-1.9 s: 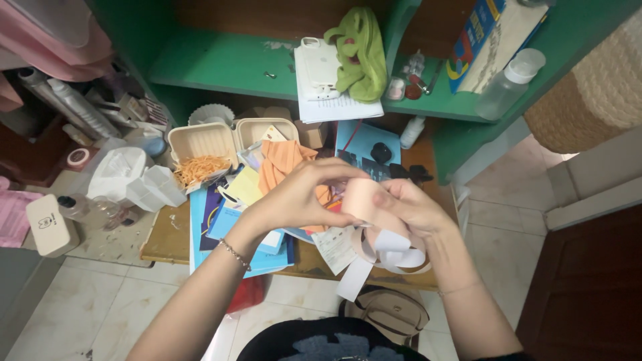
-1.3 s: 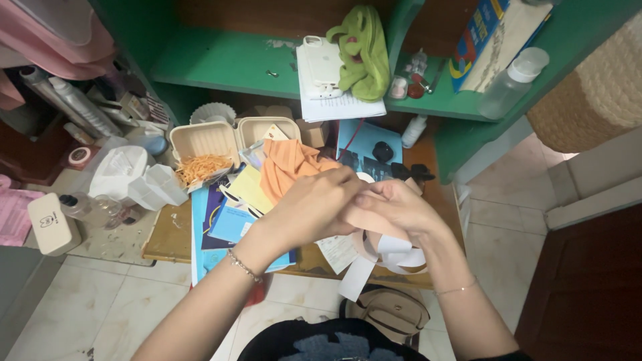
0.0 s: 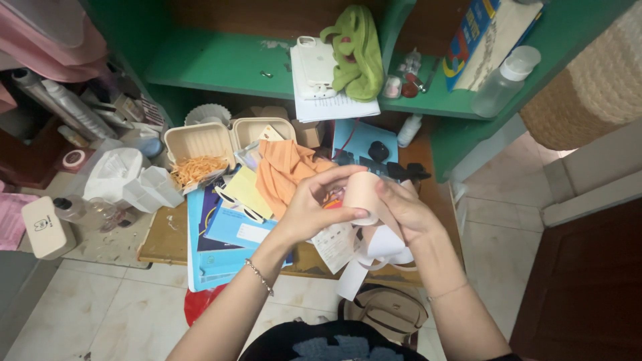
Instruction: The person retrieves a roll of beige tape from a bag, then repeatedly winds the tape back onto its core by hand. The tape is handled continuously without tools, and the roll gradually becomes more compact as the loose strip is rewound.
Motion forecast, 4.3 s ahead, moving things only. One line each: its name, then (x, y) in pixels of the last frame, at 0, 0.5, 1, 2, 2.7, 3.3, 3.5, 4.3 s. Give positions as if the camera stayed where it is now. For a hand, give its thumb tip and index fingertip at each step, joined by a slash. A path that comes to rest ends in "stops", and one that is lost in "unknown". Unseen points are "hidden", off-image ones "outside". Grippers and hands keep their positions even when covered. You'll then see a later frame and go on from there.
roll of beige tape: (362, 196) (362, 203) (358, 198) (354, 200) (361, 193) (356, 181) (362, 179) (349, 191)
left hand: (367, 217)/(363, 162) (351, 227)/(368, 182) (356, 224)/(368, 176) (346, 226)/(359, 178) (360, 213)/(368, 164) (360, 193)/(357, 148) (351, 203)/(352, 151) (347, 221)/(349, 169)
right hand: (368, 177)/(356, 183) (360, 195)/(359, 195) (368, 193)/(366, 201) (364, 194)/(359, 172) (382, 176)/(368, 180) (375, 167)/(354, 178) (376, 163)/(352, 178) (370, 188)/(380, 187)

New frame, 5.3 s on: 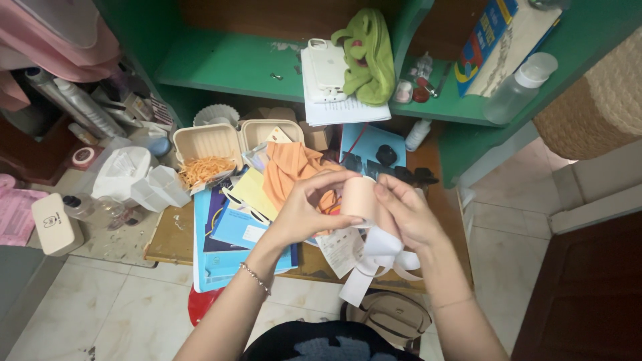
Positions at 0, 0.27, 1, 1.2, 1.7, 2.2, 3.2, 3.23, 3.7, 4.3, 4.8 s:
roll of beige tape: (359, 201) (358, 196) (365, 198) (369, 199) (368, 207) (364, 205) (363, 206) (362, 206) (371, 209) (372, 213) (375, 209)
left hand: (360, 227)/(358, 174) (357, 224)/(357, 173) (366, 226)/(372, 172) (371, 230)/(371, 174) (371, 234)/(377, 185) (364, 232)/(371, 182) (359, 239)/(365, 181) (357, 236)/(366, 183) (369, 236)/(377, 183) (352, 235)/(365, 202) (370, 238)/(378, 185)
right hand: (376, 185)/(376, 197) (372, 184)/(374, 197) (381, 184)/(386, 195) (385, 179)/(371, 184) (366, 189)/(373, 182) (373, 198)/(371, 188) (367, 204)/(362, 196) (365, 205)/(360, 196) (370, 208)/(362, 198) (354, 212)/(359, 200) (381, 210)/(370, 202)

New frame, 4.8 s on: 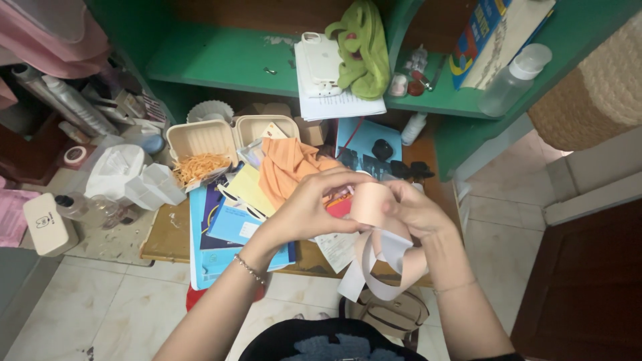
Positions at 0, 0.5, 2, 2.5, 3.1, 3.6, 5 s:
roll of beige tape: (370, 204) (367, 203) (374, 208) (366, 190) (374, 205) (365, 199) (360, 205)
left hand: (366, 233)/(373, 180) (366, 225)/(374, 182) (375, 237)/(386, 187) (366, 217)/(369, 162) (369, 234)/(378, 180) (369, 228)/(374, 178) (355, 233)/(362, 180)
right hand: (377, 204)/(366, 197) (357, 200)/(358, 192) (363, 203)/(363, 196) (374, 187)/(369, 189) (380, 202)/(367, 191) (374, 188)/(373, 192) (364, 197)/(359, 178)

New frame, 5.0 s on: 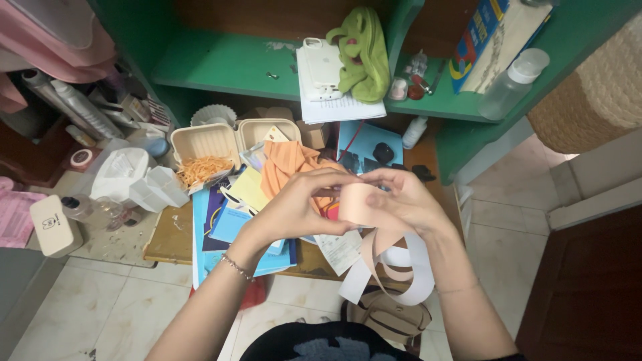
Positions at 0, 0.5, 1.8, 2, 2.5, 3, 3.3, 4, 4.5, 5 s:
roll of beige tape: (359, 205) (362, 198) (368, 205) (372, 203) (373, 204) (368, 203) (372, 205) (367, 203) (374, 195) (377, 194)
left hand: (353, 232)/(360, 180) (363, 223)/(364, 169) (375, 236)/(383, 185) (376, 230)/(380, 178) (379, 237)/(387, 180) (371, 238)/(382, 182) (364, 229)/(376, 187) (352, 224)/(368, 182) (370, 226)/(374, 170) (380, 224)/(386, 165)
right hand: (363, 198)/(359, 179) (370, 186)/(353, 182) (369, 200)/(364, 179) (384, 199)/(367, 181) (383, 201)/(370, 179) (369, 204)/(365, 172) (369, 203)/(369, 171) (374, 207)/(369, 170) (393, 194)/(365, 164) (393, 199)/(374, 165)

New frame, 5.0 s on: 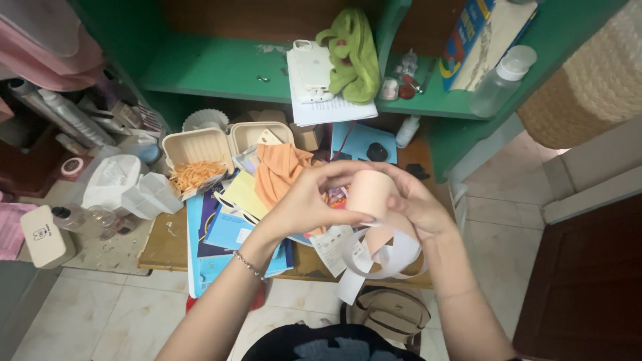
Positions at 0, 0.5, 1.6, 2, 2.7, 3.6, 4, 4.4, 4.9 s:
roll of beige tape: (368, 195) (369, 208) (370, 209) (364, 202) (373, 197) (372, 205) (367, 211) (370, 216) (366, 201)
left hand: (371, 225)/(375, 166) (357, 232)/(368, 190) (367, 241)/(379, 184) (363, 241)/(379, 162) (367, 225)/(374, 165) (372, 233)/(380, 180) (365, 244)/(380, 191) (355, 237)/(373, 196) (358, 234)/(352, 152)
right hand: (384, 199)/(365, 165) (365, 210)/(360, 173) (382, 215)/(351, 164) (379, 210)/(366, 167) (385, 214)/(359, 162) (386, 207)/(357, 164) (373, 213)/(364, 173) (370, 217)/(364, 175) (371, 225)/(378, 161)

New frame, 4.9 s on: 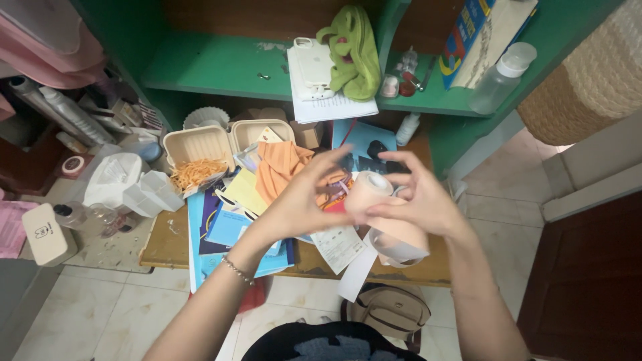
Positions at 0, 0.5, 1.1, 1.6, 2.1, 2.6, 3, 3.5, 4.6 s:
roll of beige tape: (367, 196) (360, 194) (358, 198) (363, 186) (370, 204) (366, 195) (377, 167) (370, 183) (363, 172)
left hand: (360, 227)/(353, 146) (360, 189)/(354, 185) (355, 196)/(356, 190) (367, 182)/(369, 194) (373, 204)/(369, 212) (366, 194)/(370, 200) (373, 164)/(372, 172) (368, 180)/(367, 185) (364, 168)/(358, 179)
right hand: (371, 219)/(379, 156) (359, 219)/(370, 164) (365, 226)/(364, 181) (360, 209)/(369, 168) (361, 224)/(363, 180) (359, 221)/(358, 178) (363, 179)/(383, 149) (361, 206)/(365, 162) (356, 193)/(370, 156)

